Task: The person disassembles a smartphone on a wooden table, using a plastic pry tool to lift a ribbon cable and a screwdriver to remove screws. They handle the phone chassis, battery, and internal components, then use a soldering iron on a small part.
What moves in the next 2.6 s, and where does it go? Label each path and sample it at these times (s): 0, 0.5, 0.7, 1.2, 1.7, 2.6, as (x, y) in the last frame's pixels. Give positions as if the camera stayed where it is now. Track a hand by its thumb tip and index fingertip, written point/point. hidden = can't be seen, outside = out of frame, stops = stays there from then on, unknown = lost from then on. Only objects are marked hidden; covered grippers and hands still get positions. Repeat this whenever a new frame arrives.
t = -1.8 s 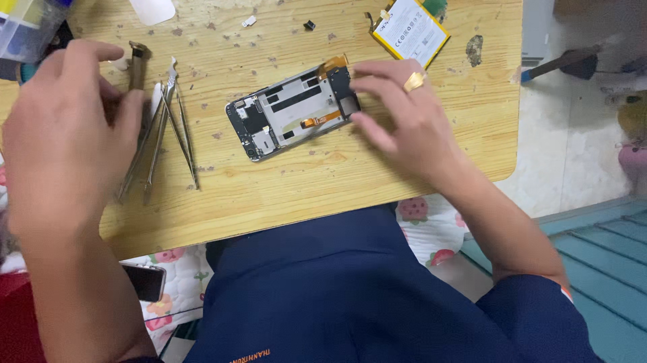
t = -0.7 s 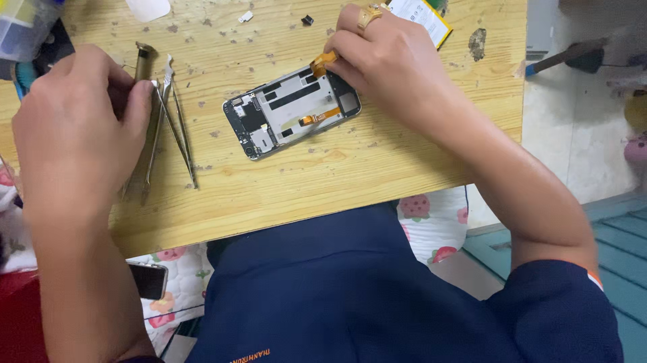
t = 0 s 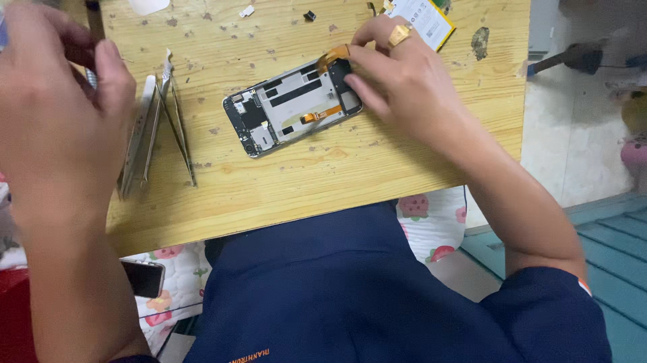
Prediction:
bronze precision screwdriver: (96, 28) (262, 15) (332, 10) (326, 25) (322, 19) hidden
left hand: (99, 53)/(79, 43) (324, 32)/(311, 1) (331, 35)/(329, 6) (324, 45)/outside (328, 41)/outside (334, 40)/outside
right hand: (352, 70)/(346, 55) (341, 79)/(342, 77) (326, 119)/(311, 103) (303, 152)/(298, 120) (351, 113)/(347, 105) (339, 120)/(349, 60)

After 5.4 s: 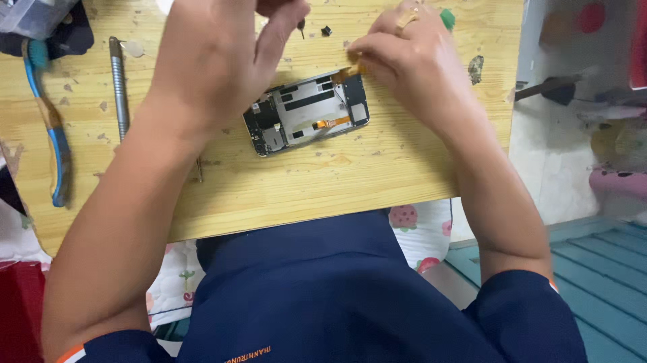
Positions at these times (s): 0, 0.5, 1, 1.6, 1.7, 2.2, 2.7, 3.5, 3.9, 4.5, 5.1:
bronze precision screwdriver: (299, 12) (305, 10) (297, 10) hidden hidden hidden hidden (383, 47) (359, 10) (312, 1) (331, 11)
opened smartphone chassis: (306, 111) (306, 111) (306, 111) (323, 122) (325, 121) (323, 120) (321, 120) (319, 120) (313, 111) stops
left hand: (297, 8)/outside (301, 15)/outside (293, 4)/outside (368, 76)/(396, 31) (367, 69)/(395, 28) (383, 68)/(421, 44) (377, 50)/(428, 20) (376, 63)/(413, 19) (364, 20)/(362, 5) (324, 3)/(314, 11) outside/(318, 14)
right hand: (354, 51)/(354, 48) (355, 36)/(360, 53) (343, 20)/(333, 12) (354, 131)/(383, 50) (353, 131)/(383, 52) (355, 129)/(393, 51) (352, 132)/(396, 68) (354, 131)/(386, 62) (349, 134)/(393, 71) (353, 135)/(387, 69) (358, 83)/(357, 64)

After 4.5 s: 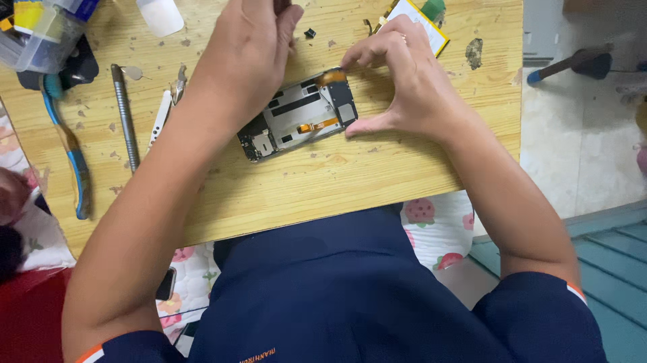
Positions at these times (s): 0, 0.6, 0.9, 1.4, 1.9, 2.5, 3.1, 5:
bronze precision screwdriver: (282, 6) (296, 15) (304, 21) (342, 59) (340, 60) (349, 58) (345, 62) hidden
opened smartphone chassis: (296, 114) (297, 114) (298, 115) (309, 123) (310, 123) (309, 127) (308, 124) (295, 116)
left hand: (294, 7)/(286, 16) outside/(290, 18) (316, 35)/(304, 23) (339, 73)/(339, 54) (332, 79)/(356, 36) (341, 63)/(374, 34) (337, 76)/(363, 34) unknown
right hand: (340, 134)/(367, 65) (343, 81)/(338, 62) (340, 135)/(335, 63) (341, 136)/(351, 73) (341, 133)/(344, 70) (343, 131)/(350, 71) (342, 132)/(347, 68) (341, 53)/(335, 52)

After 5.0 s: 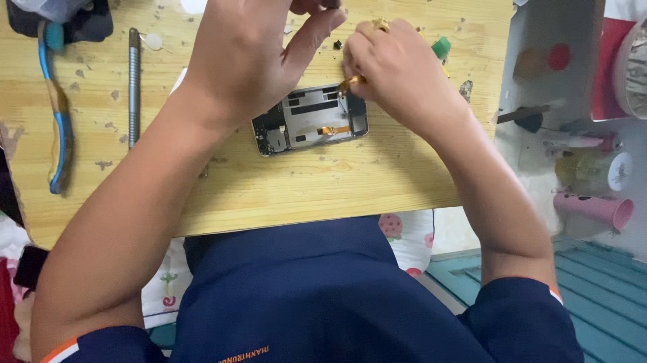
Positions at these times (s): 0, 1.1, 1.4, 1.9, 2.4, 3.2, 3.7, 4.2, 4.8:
opened smartphone chassis: (309, 118) (346, 130) (346, 129) (359, 126) (357, 126) (359, 124) (359, 126) (365, 125) (367, 124)
right hand: (364, 68)/(361, 66) (356, 134)/(370, 63) (355, 142)/(371, 59) (360, 142)/(377, 52) (359, 142)/(365, 55) (360, 140)/(370, 71) (361, 140)/(364, 58) (359, 139)/(366, 62) (357, 139)/(365, 81)

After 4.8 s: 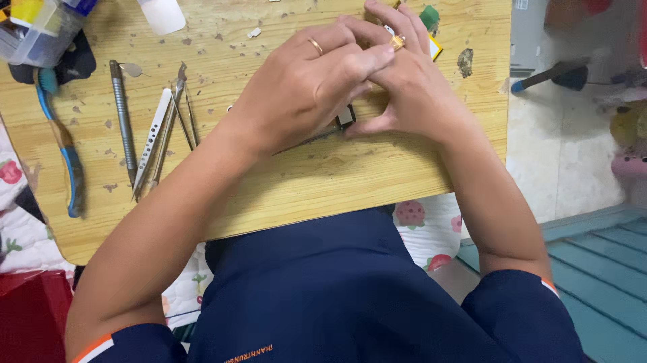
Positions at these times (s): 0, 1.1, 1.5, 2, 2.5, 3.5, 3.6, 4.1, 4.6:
bronze precision screwdriver: hidden (267, 8) (263, 6) (265, 8) (268, 8) (354, 68) (353, 67) (355, 60) (356, 61)
opened smartphone chassis: (338, 121) (277, 121) (277, 121) (277, 121) (277, 121) (308, 131) stops
left hand: (368, 67)/(383, 55) (288, 20)/outside (279, 16)/outside (279, 17)/outside (284, 18)/outside (357, 71)/(372, 47) (355, 70)/(368, 49) (360, 66)/(367, 39) (365, 66)/(369, 39)
right hand: (340, 135)/(338, 74) (355, 84)/(371, 88) (355, 88)/(368, 81) (344, 90)/(371, 80) (352, 86)/(369, 77) (347, 127)/(371, 81) (344, 129)/(363, 81) (342, 128)/(371, 86) (343, 130)/(377, 85)

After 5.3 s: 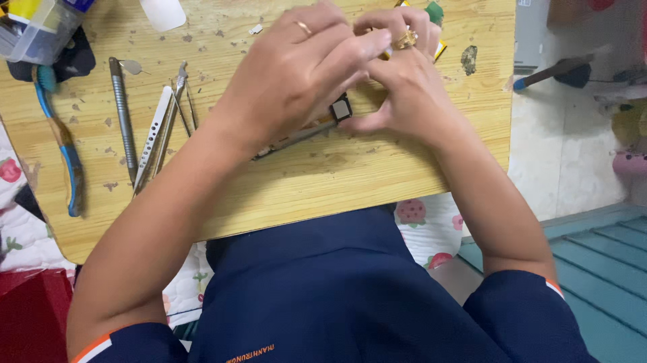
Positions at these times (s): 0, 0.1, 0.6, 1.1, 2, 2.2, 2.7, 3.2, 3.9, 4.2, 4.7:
bronze precision screwdriver: hidden hidden hidden (336, 28) (270, 4) (270, 3) (272, 3) (332, 66) hidden hidden hidden
opened smartphone chassis: (310, 122) (322, 119) (325, 111) (281, 109) (281, 109) (281, 109) (281, 109) (281, 109) (307, 111) (308, 113) (304, 116)
left hand: (365, 61)/(382, 40) (365, 62)/(382, 39) (358, 56)/(385, 27) (349, 45)/(335, 5) (273, 4)/outside (273, 2)/outside (276, 5)/outside (342, 75)/(344, 36) (334, 71)/(349, 48) (332, 73)/(362, 63) (335, 71)/(351, 57)
right hand: (342, 127)/(347, 74) (339, 125)/(344, 67) (339, 120)/(340, 48) (344, 77)/(349, 66) (355, 83)/(365, 89) (351, 80)/(356, 81) (329, 39)/(333, 39) (356, 65)/(357, 49) (340, 119)/(355, 82) (340, 116)/(344, 66) (340, 117)/(350, 69)

